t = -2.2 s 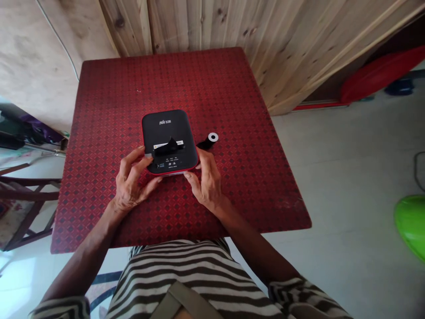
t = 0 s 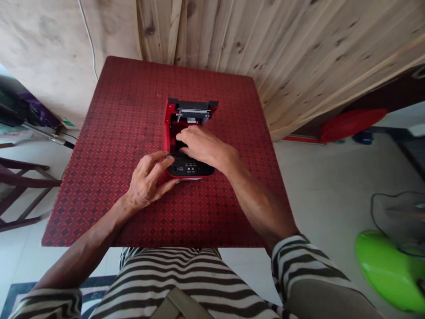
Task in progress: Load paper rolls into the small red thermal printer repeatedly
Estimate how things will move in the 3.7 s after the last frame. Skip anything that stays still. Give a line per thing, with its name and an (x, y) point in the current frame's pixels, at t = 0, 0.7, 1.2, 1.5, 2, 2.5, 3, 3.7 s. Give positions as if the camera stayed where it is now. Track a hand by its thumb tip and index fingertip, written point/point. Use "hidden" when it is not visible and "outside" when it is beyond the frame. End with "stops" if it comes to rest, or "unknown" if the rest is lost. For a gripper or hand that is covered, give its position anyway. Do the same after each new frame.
black paper roll with white end: hidden (210, 196) (199, 201) stops
black paper roll with white end: (224, 152) (224, 152) (224, 152) (224, 152) (248, 150) (187, 146) (186, 147) (186, 144)
left hand: (176, 180)/(174, 160) (176, 179)/(174, 159) (177, 179)/(175, 158) (178, 179)/(175, 157) (178, 179)/(176, 159) (178, 180)/(175, 160) (178, 180)/(176, 161) (180, 117)/(170, 91)
right hand: (183, 145)/(179, 147) (211, 205)/(209, 188) (197, 209)/(196, 192) (228, 169)/(231, 159) (242, 160)/(245, 148) (193, 149)/(186, 149) (193, 142)/(185, 148) (192, 161)/(185, 166)

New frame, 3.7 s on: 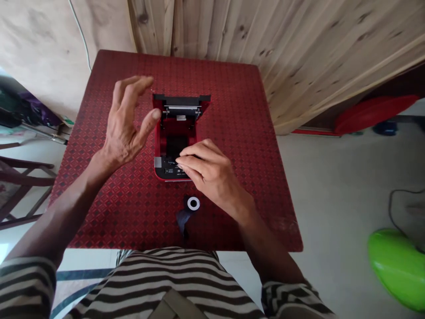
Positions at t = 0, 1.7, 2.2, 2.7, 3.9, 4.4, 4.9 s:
black paper roll with white end: (177, 144) (177, 144) (177, 144) (177, 144) (177, 144) (170, 140) (189, 142)
left hand: (163, 116)/(154, 87) (168, 184)/(162, 161) (168, 182)/(161, 159) stops

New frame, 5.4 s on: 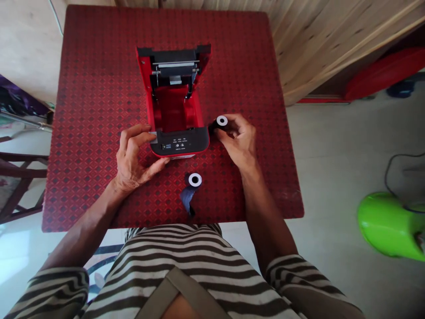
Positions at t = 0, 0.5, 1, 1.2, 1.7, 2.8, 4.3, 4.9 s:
black lid of the red thermal printer: (174, 64) (174, 64) (174, 64) (174, 64) (174, 64) (176, 95) (174, 106) (174, 104)
black paper roll with white end: (193, 180) (194, 180) (201, 128) (173, 114) (174, 120) hidden hidden hidden
left hand: (171, 161)/(154, 136) (174, 167)/(156, 137) (169, 161)/(157, 136) (170, 162)/(157, 137) (171, 162)/(158, 137) (170, 132)/(176, 101) (167, 145)/(176, 129) (164, 163)/(157, 137)
right hand: (213, 131)/(215, 121) (202, 186)/(196, 171) (199, 140)/(189, 124) (170, 119)/(166, 112) (170, 120)/(171, 122) (184, 146)/(172, 148) (181, 149)/(169, 150) (196, 158)/(210, 132)

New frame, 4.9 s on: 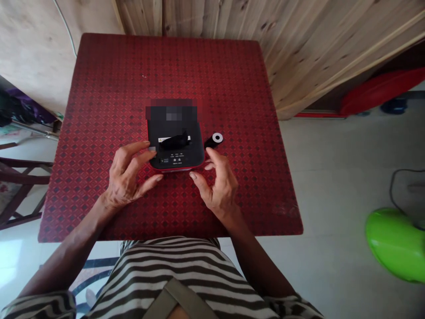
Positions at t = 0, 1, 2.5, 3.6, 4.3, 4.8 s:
right hand: (193, 172)/(205, 149) (185, 171)/(198, 154) (183, 170)/(197, 153) (176, 131)/(171, 128) (172, 127)/(166, 126) (173, 131)/(168, 128)

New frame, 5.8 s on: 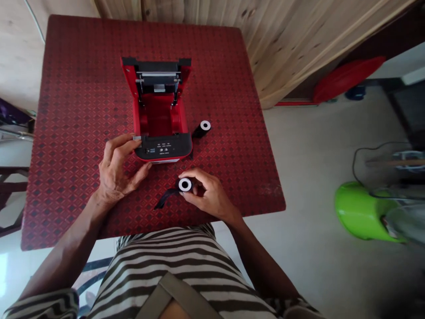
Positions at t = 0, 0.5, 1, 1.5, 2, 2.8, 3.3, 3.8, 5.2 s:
black lid of the red thermal printer: (157, 74) (157, 74) (157, 74) (157, 74) (157, 74) (161, 85) (159, 111) (159, 110) (157, 76)
black paper roll with white end: (203, 128) (204, 128) (215, 123) (157, 124) (155, 127) (160, 125) stops
left hand: (152, 165)/(142, 140) (150, 163)/(141, 139) (151, 165)/(142, 141) (151, 166)/(144, 142) (150, 166)/(144, 142) (139, 85)/(145, 68) (144, 141)/(157, 130) (153, 157)/(157, 131) (153, 166)/(141, 142)
right hand: (184, 192)/(179, 182) (204, 139)/(208, 120) (206, 138)/(199, 118) (166, 124)/(161, 125) (157, 126)/(151, 129) (165, 145)/(159, 148) (167, 152)/(160, 152) (167, 153)/(156, 150) (188, 137)/(183, 140)

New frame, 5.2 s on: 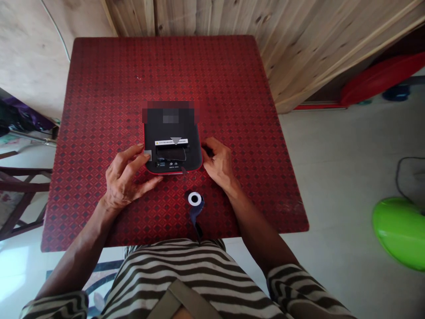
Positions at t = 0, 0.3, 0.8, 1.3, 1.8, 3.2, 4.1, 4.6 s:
black paper roll with white end: (194, 199) (194, 199) (194, 199) (194, 199) (194, 199) (194, 196) (171, 134) (173, 137)
black paper roll with white end: (170, 138) (170, 138) (170, 138) (166, 133) (170, 135) (221, 146) hidden hidden
right hand: (198, 148)/(193, 151) (198, 148)/(193, 150) (203, 145)/(198, 147) (167, 135)/(162, 134) (167, 137)/(164, 134) (190, 203)/(186, 192) (173, 137)/(166, 138) (174, 139)/(171, 140)

